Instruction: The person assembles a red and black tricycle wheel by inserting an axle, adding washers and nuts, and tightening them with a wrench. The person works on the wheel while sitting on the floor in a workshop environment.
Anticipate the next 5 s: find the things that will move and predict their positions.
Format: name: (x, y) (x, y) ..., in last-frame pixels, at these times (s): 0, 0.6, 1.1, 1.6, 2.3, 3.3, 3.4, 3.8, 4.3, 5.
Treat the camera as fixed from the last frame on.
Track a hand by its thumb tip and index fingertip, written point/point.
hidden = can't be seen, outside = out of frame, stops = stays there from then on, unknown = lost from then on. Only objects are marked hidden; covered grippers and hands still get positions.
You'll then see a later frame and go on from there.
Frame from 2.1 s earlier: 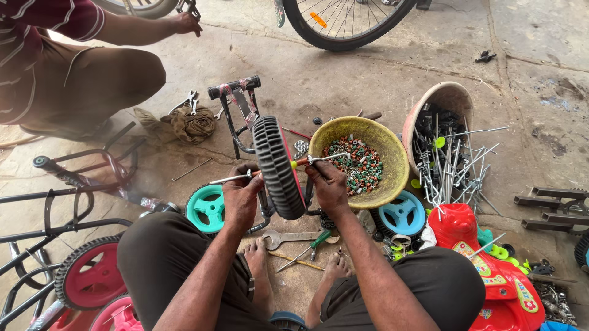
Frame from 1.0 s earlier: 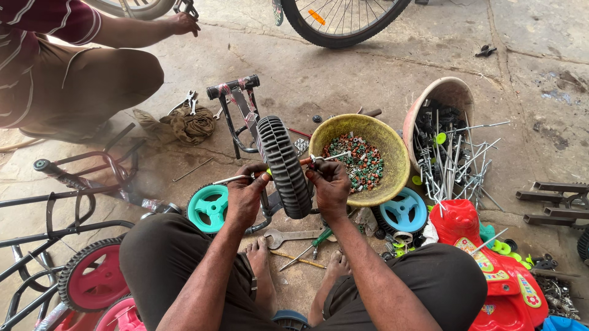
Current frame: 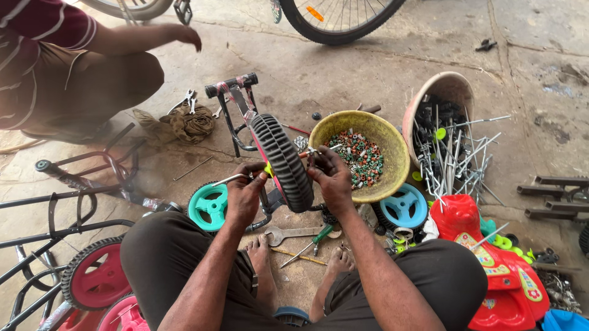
red and black wheel with crank axle: (282, 163) (281, 152) (283, 153) (281, 156) (278, 155) (291, 138) (285, 138) (277, 130) (249, 116) (273, 128)
small metal axle bracket: (312, 153) (325, 138) (321, 143) (324, 143) (315, 188) (315, 179) (315, 178) (315, 174) (416, 124) hidden
left hand: (264, 175)/(264, 166) (265, 158)/(263, 145) (263, 157)/(264, 157) (265, 162)/(266, 149) (254, 137)/(265, 134) (282, 117)/(282, 119) (277, 118)/(280, 116) (266, 120)/(273, 116) (227, 104)/(234, 99) (264, 116)/(271, 114)
right hand: (313, 169)/(319, 149) (320, 155)/(343, 123) (320, 153)/(332, 131) (324, 152)/(333, 143) (321, 200)/(311, 179) (333, 177)/(327, 166) (317, 185)/(312, 176) (327, 157)/(316, 168) (435, 113)/(414, 122) (356, 147)/(356, 142)

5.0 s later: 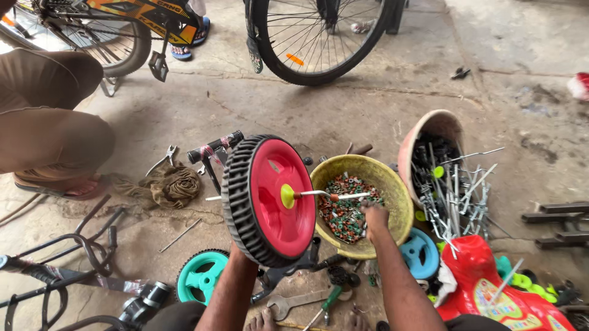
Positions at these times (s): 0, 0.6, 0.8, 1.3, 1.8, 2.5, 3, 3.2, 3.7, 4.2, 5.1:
red and black wheel with crank axle: (269, 200) (271, 203) (268, 203) (269, 203) (272, 201) (267, 200) (277, 204) (276, 204) (290, 214) (289, 212) (285, 208)
left hand: (258, 188)/(265, 185) (263, 190)/(267, 188) (262, 188)/(266, 187) (262, 189)/(265, 188) (247, 193)/(251, 197) (243, 189)/(244, 187) (257, 188)/(255, 187) (257, 189)/(254, 186) (274, 199)/(272, 197) (273, 198)/(270, 192) (263, 194)/(262, 193)
right hand: (357, 201)/(357, 196) (369, 222)/(369, 217) (370, 230)/(362, 223) (344, 230)/(346, 224) (359, 189)/(366, 186) (380, 198)/(376, 193) (372, 202)/(367, 201) (383, 196)/(378, 198) (348, 210)/(345, 205) (348, 226)/(343, 207) (393, 205)/(394, 200)

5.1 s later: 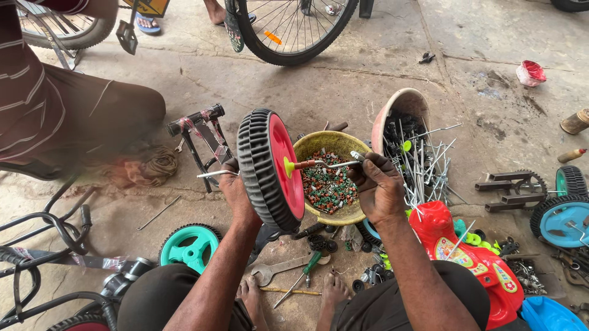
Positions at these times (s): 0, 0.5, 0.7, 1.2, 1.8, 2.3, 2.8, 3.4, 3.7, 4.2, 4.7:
red and black wheel with crank axle: (271, 171) (267, 172) (265, 172) (273, 175) (290, 180) (289, 178) (279, 180) (274, 189) (277, 192) (279, 193) (289, 196)
small metal axle bracket: (357, 156) (351, 156) (345, 158) (337, 170) (345, 174) (336, 167) (325, 172) (326, 194) hidden hidden hidden
left hand: (250, 157)/(248, 158) (246, 157)/(244, 159) (238, 158)/(239, 159) (249, 162)/(260, 156) (277, 171)/(282, 172) (266, 161)/(267, 162) (257, 169)/(261, 169) (256, 169)/(258, 170) (256, 172)/(257, 173) (257, 173)/(260, 175) (265, 176)/(266, 177)
right hand: (369, 163)/(370, 158) (357, 166)/(355, 157) (349, 168)/(347, 157) (334, 183)/(336, 162) (343, 186)/(330, 167) (333, 174)/(322, 160) (328, 175)/(314, 171) (360, 203)/(350, 174) (315, 204)/(321, 188) (306, 215)/(314, 195) (309, 207)/(306, 196)

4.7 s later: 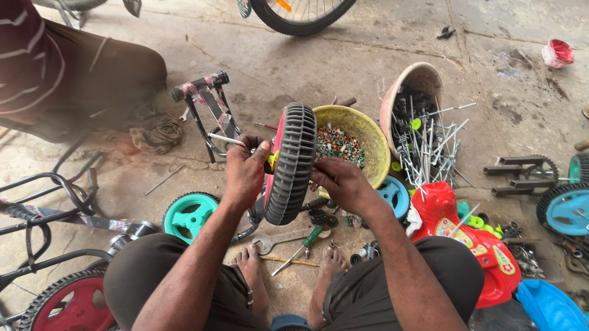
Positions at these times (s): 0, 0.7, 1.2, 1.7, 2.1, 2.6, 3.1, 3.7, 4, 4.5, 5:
red and black wheel with crank axle: (290, 164) (267, 147) (273, 149) (277, 150) (271, 155) (273, 172) (273, 172) (276, 173) (278, 172) (274, 169) (273, 168)
small metal axle bracket: hidden (313, 139) (321, 147) (319, 151) (313, 147) (308, 156) (308, 160) (312, 162) (312, 161) (309, 156) (307, 153)
left hand: (267, 142)/(268, 144) (246, 134)/(247, 134) (251, 136)/(253, 137) (250, 136)/(252, 140) (249, 154)/(250, 151) (250, 196)/(247, 179) (251, 193)/(242, 173) stops
right hand: (309, 174)/(307, 164) (314, 160)/(311, 156) (312, 157)/(322, 135) (310, 159)/(316, 131) (306, 160)/(308, 137) (301, 168)/(299, 145) (309, 169)/(301, 151) (305, 168)/(300, 165) (306, 167)/(304, 156) (302, 163)/(302, 150) (303, 158)/(304, 146)

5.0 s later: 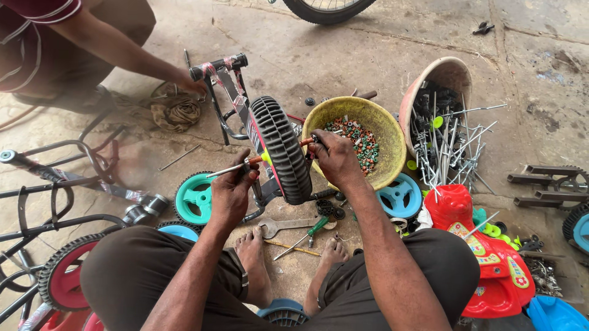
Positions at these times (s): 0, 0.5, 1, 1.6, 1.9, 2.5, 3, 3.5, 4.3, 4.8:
red and black wheel with crank axle: (280, 151) (282, 150) (282, 154) (284, 157) (282, 158) (287, 158) (285, 155) (289, 159) (281, 162) (281, 163)
left hand: (253, 172)/(248, 150) (254, 174)/(250, 151) (254, 175)/(249, 152) (255, 177)/(247, 154) (257, 180)/(247, 155) (251, 179)/(259, 166) (253, 174)/(250, 158) (254, 181)/(255, 161) (256, 183)/(251, 165) (258, 181)/(254, 167)
right hand: (311, 144)/(313, 132) (313, 142)/(314, 133) (318, 162)/(316, 139) (314, 161)/(306, 152) (318, 159)/(306, 151) (309, 165)/(311, 150) (315, 161)/(309, 150) (310, 160)/(311, 148) (316, 161)/(310, 142) (314, 147)/(311, 151)

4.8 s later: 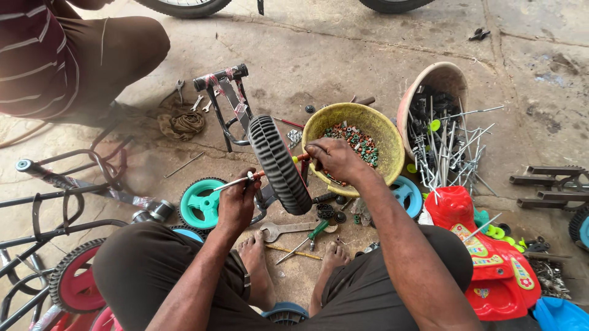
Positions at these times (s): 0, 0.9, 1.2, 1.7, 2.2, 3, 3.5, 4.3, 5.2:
red and black wheel with crank axle: (279, 165) (278, 160) (278, 162) (277, 159) (271, 152) (259, 155) (265, 154) (265, 154) (253, 156)
small metal axle bracket: (309, 144) (298, 135) (302, 134) (303, 136) (297, 131) (298, 129) (309, 134) (311, 136) (301, 139)
left hand: (257, 183)/(253, 170) (256, 183)/(254, 171) (255, 182)/(255, 170) (255, 182)/(253, 172) (251, 176)/(249, 165) (236, 167)/(231, 174) (242, 159)/(246, 143) (241, 157)/(245, 143) (221, 156)/(231, 142)
right hand: (309, 149)/(308, 153) (301, 139)/(300, 130) (304, 144)/(300, 146) (306, 140)/(304, 134) (300, 128)/(298, 130) (305, 137)/(307, 128) (312, 157)/(316, 134) (325, 149)/(324, 137) (314, 151)/(314, 131)

